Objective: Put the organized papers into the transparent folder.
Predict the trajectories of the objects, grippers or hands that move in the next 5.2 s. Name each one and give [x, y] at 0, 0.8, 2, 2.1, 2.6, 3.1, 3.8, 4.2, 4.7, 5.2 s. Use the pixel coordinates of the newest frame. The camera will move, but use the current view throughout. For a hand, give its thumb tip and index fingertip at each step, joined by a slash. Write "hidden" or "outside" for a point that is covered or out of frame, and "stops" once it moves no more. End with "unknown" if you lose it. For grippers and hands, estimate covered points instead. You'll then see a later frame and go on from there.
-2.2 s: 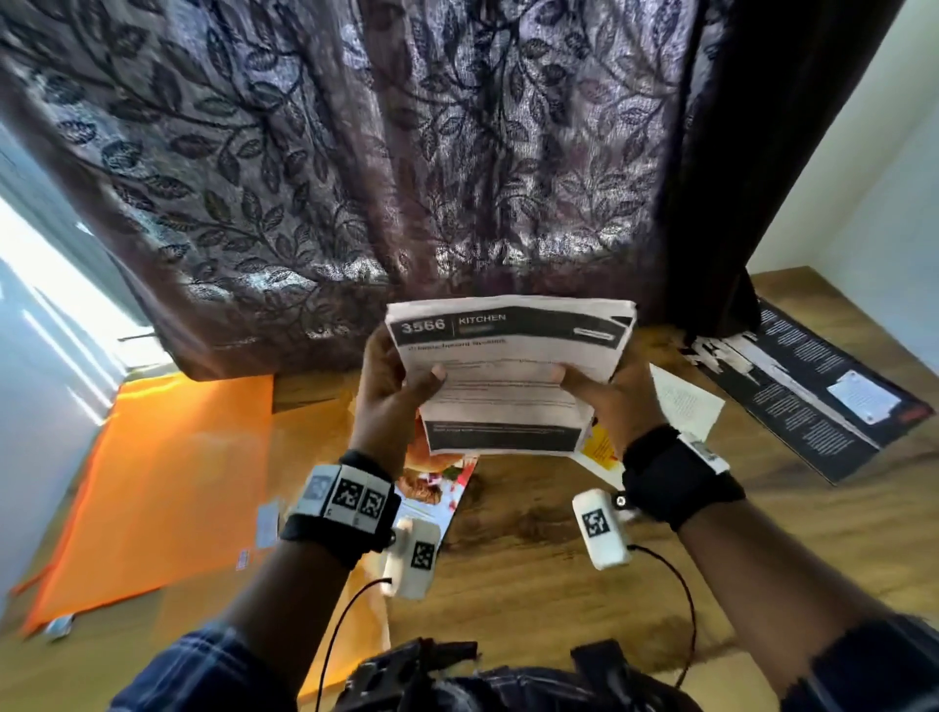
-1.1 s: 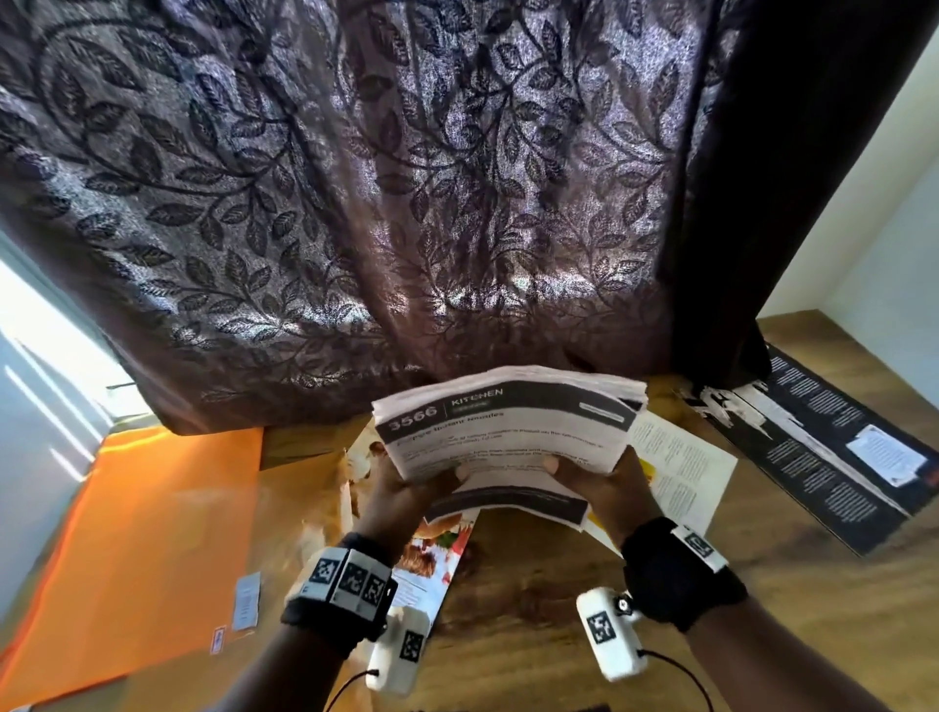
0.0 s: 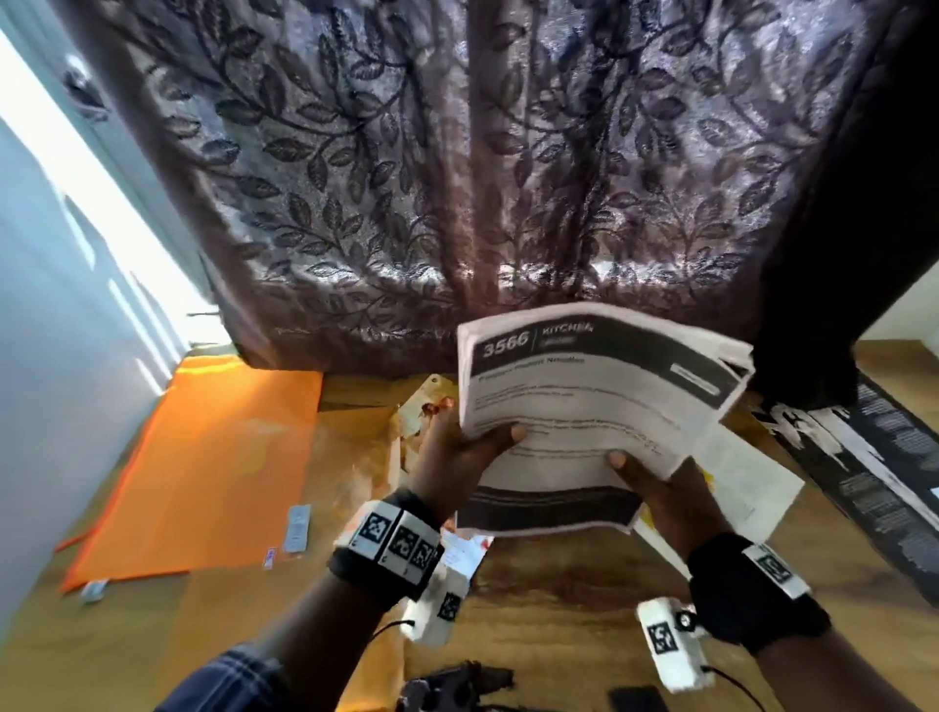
stack of printed white papers: [580, 430] [491, 478] [453, 535] [447, 518] [438, 498] [428, 512] [414, 525] [333, 532] [367, 519] [327, 513]
transparent orange folder: [305, 543] [305, 543] [306, 555] [306, 554] [303, 564] [304, 569] [290, 566] [323, 540] [316, 536] [332, 519]
left hand: [518, 428]/[516, 403] [362, 579]/[380, 522] [360, 586]/[362, 510] [349, 595]/[363, 512] [342, 653]/[369, 527] [373, 626]/[389, 532] [357, 556]/[358, 572] [377, 560]/[380, 564] [347, 532]/[356, 503] [378, 531]/[376, 499]
right hand: [612, 460]/[614, 433] [523, 491]/[526, 481] [495, 529]/[482, 522] [490, 505]/[480, 498] [485, 504]/[479, 496] [458, 515]/[464, 512] [462, 529]/[453, 526] [383, 541]/[390, 537] [422, 527]/[424, 520] [401, 502]/[389, 515]

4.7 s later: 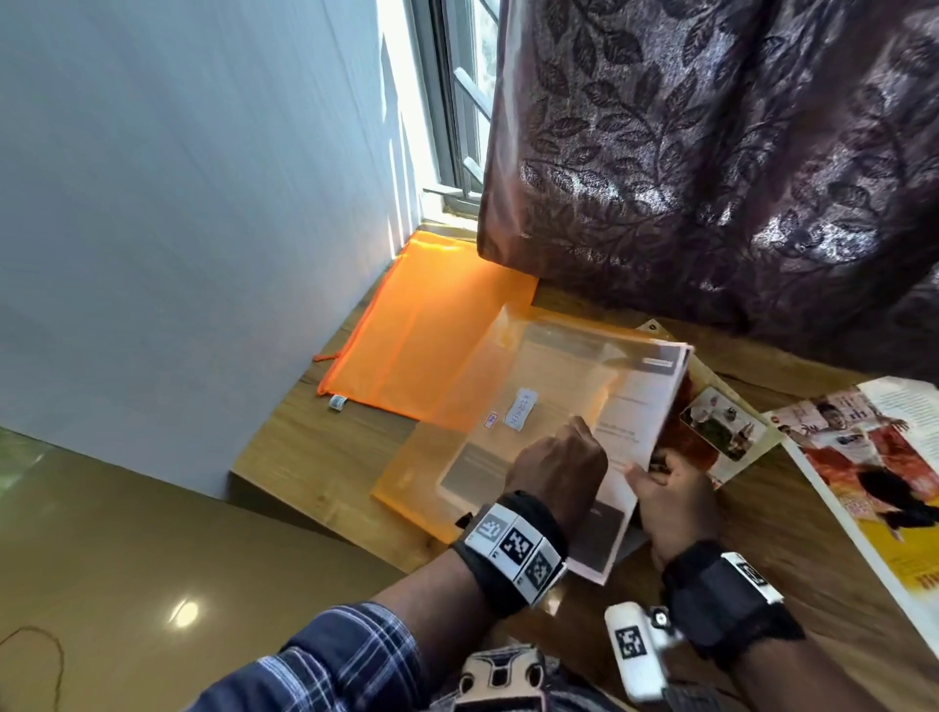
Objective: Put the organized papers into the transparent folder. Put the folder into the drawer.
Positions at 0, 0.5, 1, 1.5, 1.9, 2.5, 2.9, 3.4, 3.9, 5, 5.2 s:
stack of printed white papers: [565, 436] [527, 416] [513, 422] stops
wooden desk drawer: hidden hidden hidden hidden [512, 609] [512, 609] [512, 609] [468, 593] [451, 651] outside outside
left hand: [567, 444]/[574, 419] [590, 454]/[590, 423] [584, 460]/[585, 432] [567, 490]/[556, 478] [544, 520]/[537, 505] [431, 649]/[422, 617] [342, 550]/[376, 584] [311, 507]/[362, 521] [263, 573]/[315, 597] outside outside
right hand: [621, 465]/[626, 460] [603, 433]/[590, 441] [589, 443]/[576, 456] [606, 478]/[597, 464] [577, 508]/[575, 504] [486, 641]/[495, 620] [483, 640]/[453, 632] [530, 636]/[502, 594] outside/[464, 685] outside outside

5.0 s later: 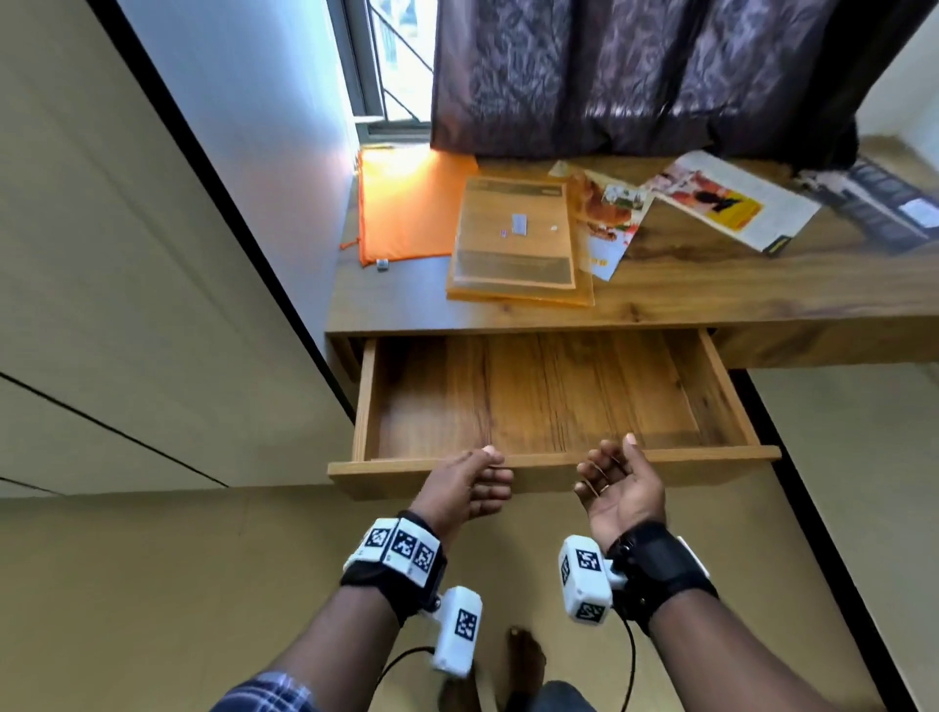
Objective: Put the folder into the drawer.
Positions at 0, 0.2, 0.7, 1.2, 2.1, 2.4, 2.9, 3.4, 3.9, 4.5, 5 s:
stack of printed white papers: [514, 232] [514, 232] [514, 232] [519, 228] [537, 274] [547, 303] [528, 414] [535, 407] [539, 387] [549, 364] [549, 364]
transparent orange folder: [519, 236] [519, 236] [519, 236] [525, 230] [543, 268] [551, 293] [528, 410] [535, 406] [539, 387] [549, 364] [549, 364]
wooden desk drawer: [546, 426] [546, 426] [546, 426] [546, 426] [546, 426] [546, 426] [546, 426] [546, 426] [546, 426] [548, 421] [545, 406]
left hand: [494, 450]/[505, 461] [508, 387]/[512, 396] [505, 285]/[490, 281] [494, 288]/[488, 280] [442, 217]/[421, 216] [452, 263]/[448, 274] [415, 413]/[419, 403] [436, 419]/[437, 400] [446, 404]/[441, 389] [523, 443]/[530, 429] [520, 435]/[533, 415]
right hand: [624, 438]/[603, 448] [607, 375]/[594, 382] [595, 287]/[600, 296] [564, 259]/[569, 258] [612, 286]/[614, 274] [635, 290]/[643, 293] [617, 384]/[619, 388] [633, 422]/[625, 394] [623, 406]/[621, 394] [600, 452]/[585, 437] [591, 433]/[573, 418]

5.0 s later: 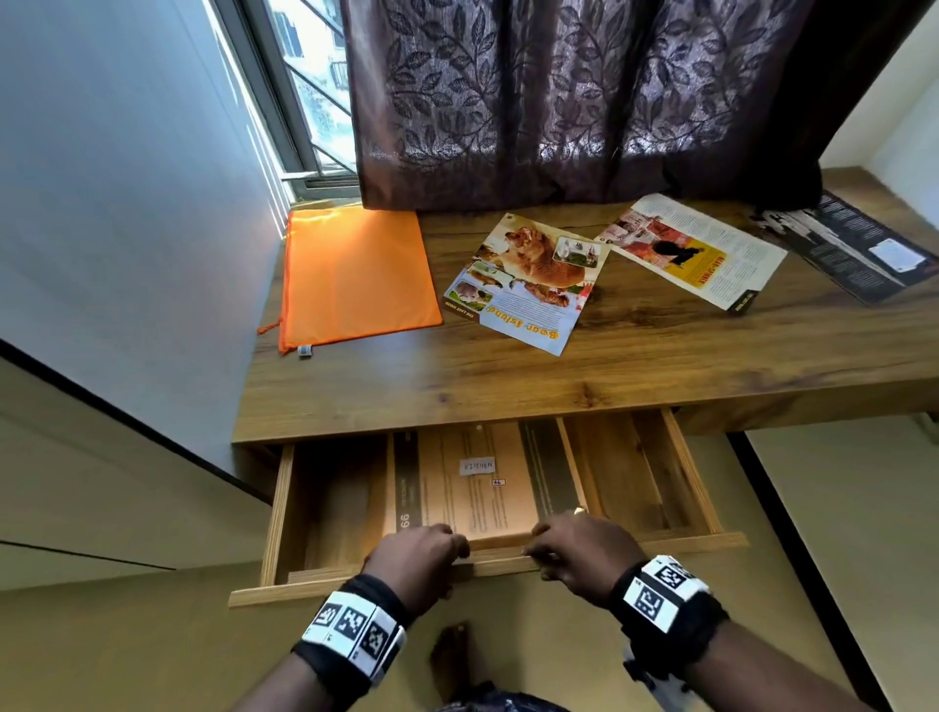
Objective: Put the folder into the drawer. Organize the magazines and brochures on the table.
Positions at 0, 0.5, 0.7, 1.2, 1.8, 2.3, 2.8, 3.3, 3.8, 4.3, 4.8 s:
wooden desk drawer: [487, 521] [475, 455] [472, 433] [484, 430] [531, 417] hidden hidden hidden hidden hidden hidden
magazine page with bear photos: [527, 282] [527, 282] [527, 282] [527, 282] [527, 282] [539, 279] [538, 277] [536, 280] [536, 269] [574, 246] [572, 266]
left hand: [455, 566]/[473, 536] [444, 477]/[450, 393] [433, 439]/[443, 376] [467, 436]/[452, 368] [507, 329]/[487, 324] [517, 296]/[482, 270] [509, 298]/[464, 266] [491, 281]/[483, 262] [490, 264]/[490, 246] [503, 258]/[497, 246] [501, 235]/[501, 216]
right hand: [538, 560]/[519, 538] [544, 463]/[510, 389] [536, 434]/[501, 371] [517, 427]/[495, 365] [554, 319]/[536, 288] [566, 297]/[553, 274] [567, 290]/[557, 270] [571, 286]/[560, 275] [587, 211]/[589, 209] [644, 262]/[637, 254] [642, 252]/[642, 242]

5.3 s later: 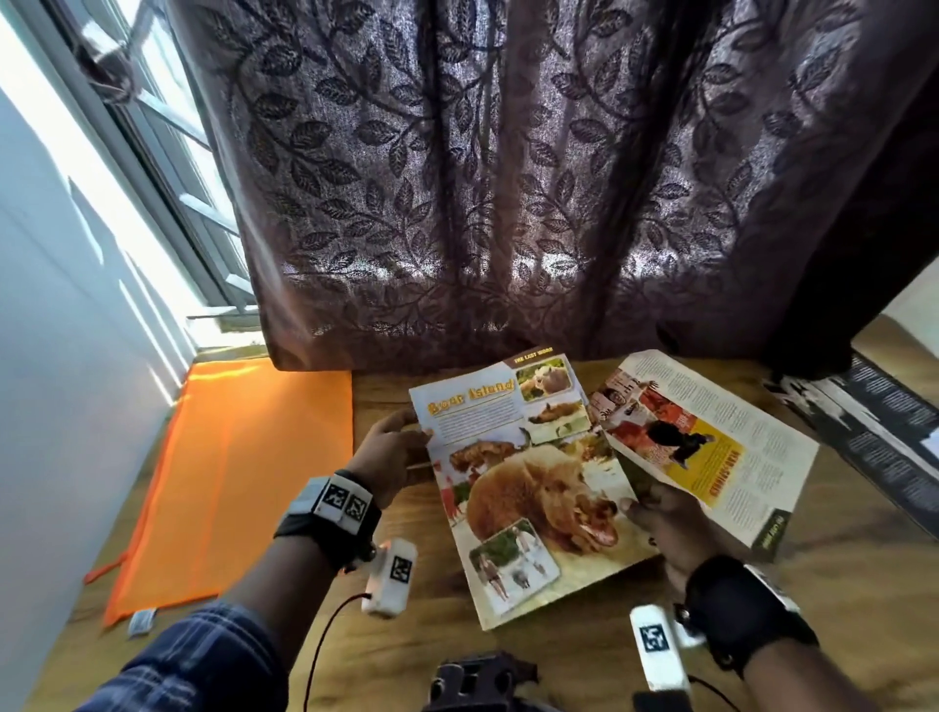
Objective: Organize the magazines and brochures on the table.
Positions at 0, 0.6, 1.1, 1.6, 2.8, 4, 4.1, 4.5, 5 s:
magazine page with bear photos: [528, 482] [502, 502] [519, 493] [502, 483] [502, 483] [502, 483] [502, 483] [513, 482] [526, 481]
white magazine page with dancer photo: [697, 445] [697, 445] [697, 445] [688, 449] [727, 454] [546, 470] [535, 462] [504, 492] [494, 499]
left hand: [431, 437]/[438, 421] [453, 488]/[419, 443] [549, 465]/[520, 433] [707, 526]/[686, 475] [637, 411]/[619, 387] [483, 415]/[481, 401] [463, 426]/[463, 417] [436, 492]/[423, 463] [434, 501]/[427, 452]
right hand: [617, 502]/[617, 491] [644, 503]/[638, 496] [727, 445]/[732, 442] [732, 438]/[751, 401] [827, 490]/[785, 457] [633, 371]/[631, 316] [630, 393]/[646, 348] [563, 460]/[562, 436] [532, 458]/[554, 423]

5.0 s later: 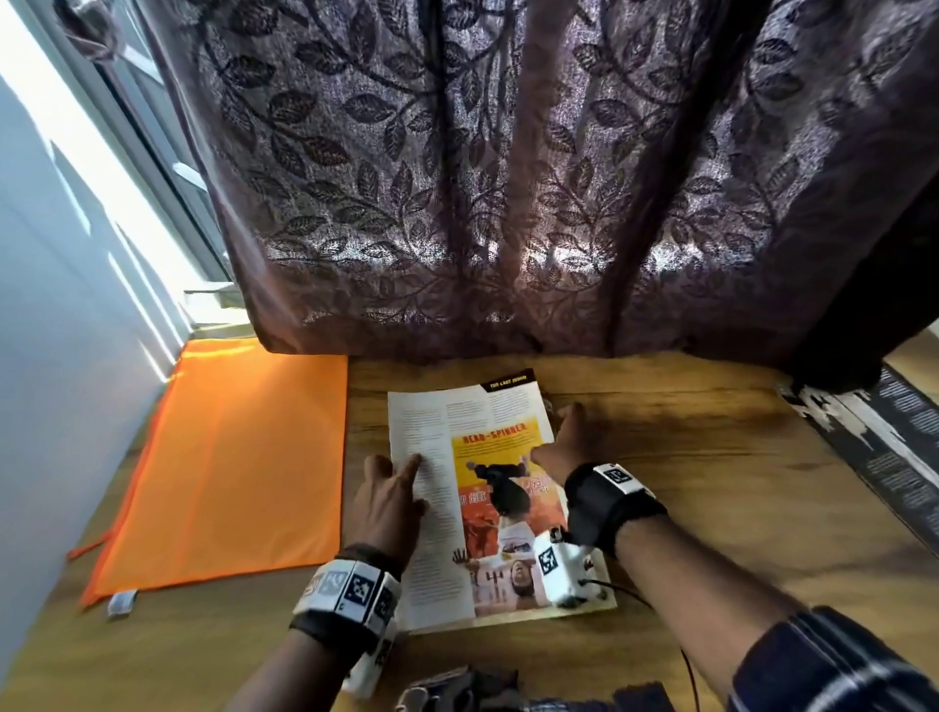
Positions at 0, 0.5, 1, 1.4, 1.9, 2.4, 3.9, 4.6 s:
magazine page with bear photos: [519, 487] [533, 488] [714, 432] [744, 485] hidden hidden hidden hidden
white magazine page with dancer photo: [484, 502] [533, 491] [728, 433] [778, 487] [840, 533] stops
black magazine page: [880, 443] [880, 443] [880, 443] [880, 443] [882, 455] [877, 508] [911, 498] [770, 487]
left hand: [423, 499]/[419, 447] [461, 436]/[403, 407] [620, 427]/[630, 392] [666, 485]/[639, 454] [686, 530]/[615, 488] [905, 534]/[869, 486] outside [793, 435]/[804, 424]
right hand: [529, 460]/[555, 424] [598, 445]/[600, 429] [793, 437]/[791, 404] [797, 481]/[777, 464] [912, 470]/[895, 462] outside outside outside

